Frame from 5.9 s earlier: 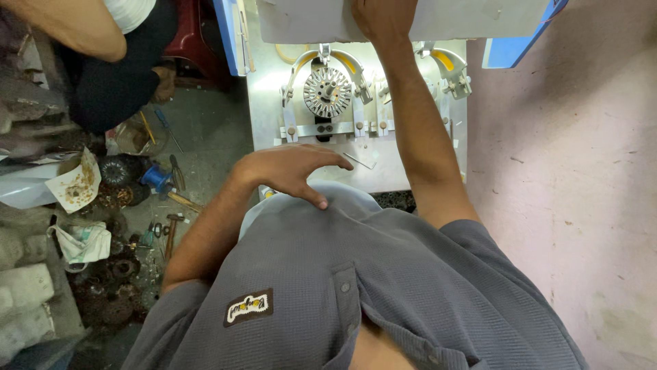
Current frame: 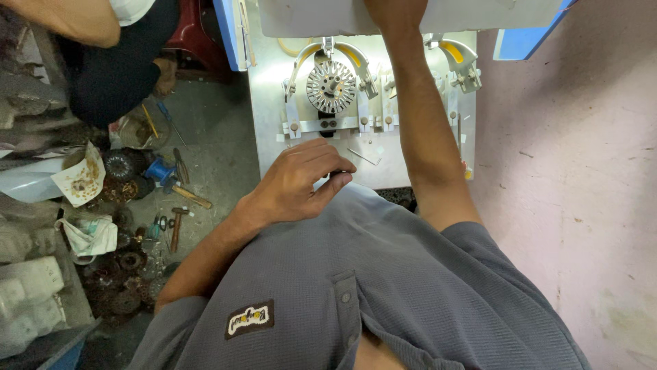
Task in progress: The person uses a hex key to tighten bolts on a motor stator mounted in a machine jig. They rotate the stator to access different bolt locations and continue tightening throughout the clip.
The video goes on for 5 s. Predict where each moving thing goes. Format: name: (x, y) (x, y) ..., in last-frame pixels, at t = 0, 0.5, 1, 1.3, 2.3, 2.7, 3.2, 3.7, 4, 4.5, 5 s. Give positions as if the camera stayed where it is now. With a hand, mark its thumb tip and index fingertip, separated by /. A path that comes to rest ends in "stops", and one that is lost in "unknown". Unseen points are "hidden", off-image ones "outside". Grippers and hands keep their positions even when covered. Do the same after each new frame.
left hand: (348, 178)/(348, 172) (349, 178)/(349, 173) (355, 174)/(355, 171) (350, 159)/(350, 155) (283, 172)/(278, 158) (273, 172)/(265, 161) (261, 168)/(250, 164) (261, 180)/(248, 173) (262, 179)/(248, 173) (263, 182)/(246, 182) (270, 161)/(260, 156)

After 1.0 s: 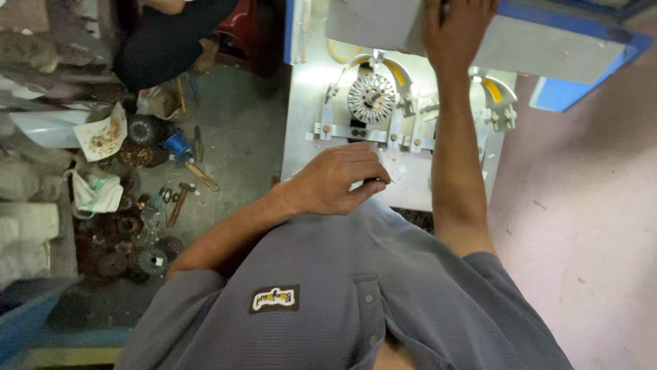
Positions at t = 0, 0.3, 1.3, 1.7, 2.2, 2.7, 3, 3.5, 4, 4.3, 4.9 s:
left hand: (379, 187)/(380, 183) (372, 173)/(372, 170) (296, 178)/(295, 163) (287, 176)/(282, 164) (277, 170)/(267, 164) (275, 182)/(262, 173) (276, 180)/(263, 172) (276, 184)/(260, 180) (287, 165)/(279, 159) (289, 159)/(282, 153) (327, 174)/(322, 165)

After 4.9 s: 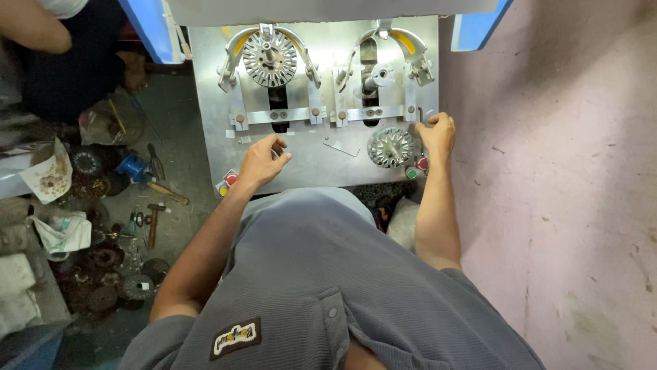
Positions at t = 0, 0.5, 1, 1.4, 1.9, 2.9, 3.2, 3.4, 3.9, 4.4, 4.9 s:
large L-shaped hex key: (422, 125) (458, 94) (234, 117) (237, 91) (249, 89) (258, 78) (254, 84) (250, 83) (258, 72) (252, 83) (249, 84)
left hand: (288, 156)/(281, 148) (290, 148)/(284, 140) (247, 99)/(252, 102) (242, 62)/(243, 62) (244, 51)/(243, 49) (244, 44)/(244, 45) (245, 45)/(244, 46) (244, 45)/(243, 45) (242, 37)/(238, 52) (249, 42)/(247, 54) (243, 40)/(246, 52)
right hand: (420, 123)/(431, 121) (451, 108)/(458, 110) (256, 130)/(258, 120) (243, 106)/(240, 106) (238, 105)/(239, 114) (241, 94)/(239, 101) (239, 97)/(243, 105) (236, 97)/(241, 108) (253, 82)/(245, 93) (243, 101)/(237, 106) (243, 100)/(238, 108)

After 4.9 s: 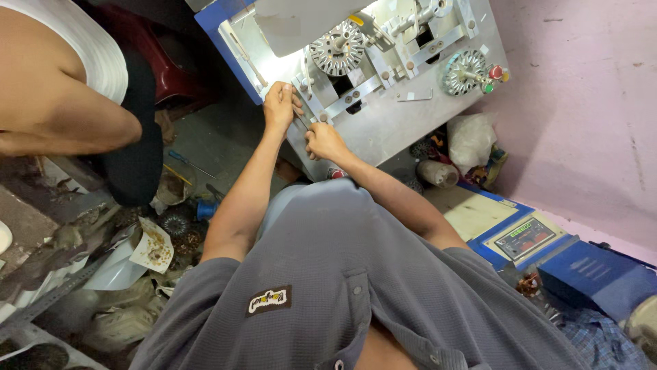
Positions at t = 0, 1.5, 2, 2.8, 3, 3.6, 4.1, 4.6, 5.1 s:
large L-shaped hex key: (304, 122) (313, 118) (309, 115) hidden hidden hidden hidden (307, 110) (367, 147)
curved metal jig guide arm: (306, 70) (306, 70) (313, 77) (314, 86) hidden hidden hidden (312, 64) (302, 65)
left hand: (287, 84)/(294, 91) (313, 89)/(317, 109) (301, 82)/(312, 99) (307, 78)/(302, 73) (313, 88)/(312, 73) (291, 67)/(302, 66) (278, 56)/(308, 62) (286, 56)/(310, 58) (297, 49)/(304, 47)
right hand: (309, 133)/(308, 140) (324, 91)/(316, 123) (302, 127)/(310, 122) (296, 107)/(299, 99) (287, 90)/(290, 84) (290, 95)/(287, 91) (291, 94)/(291, 89) (313, 104)/(313, 106) (371, 166)/(367, 151)

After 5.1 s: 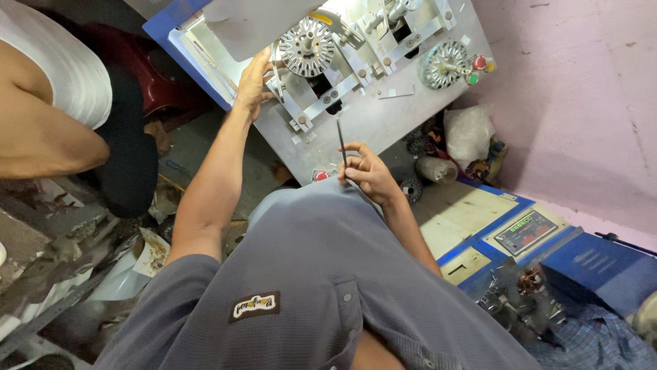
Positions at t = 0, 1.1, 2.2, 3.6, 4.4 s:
large L-shaped hex key: (342, 149) (309, 94) (312, 110) (308, 82) (305, 80)
curved metal jig guide arm: (275, 67) (287, 67) (284, 70) (293, 66) (291, 66)
left hand: (265, 51)/(275, 48) (288, 55)/(293, 56) (283, 58)/(287, 51) (300, 59)/(300, 48) (285, 57)/(291, 49)
right hand: (347, 169)/(342, 153) (312, 77)/(295, 76) (307, 82)/(295, 86) (313, 79)/(307, 80) (311, 79)/(299, 83)

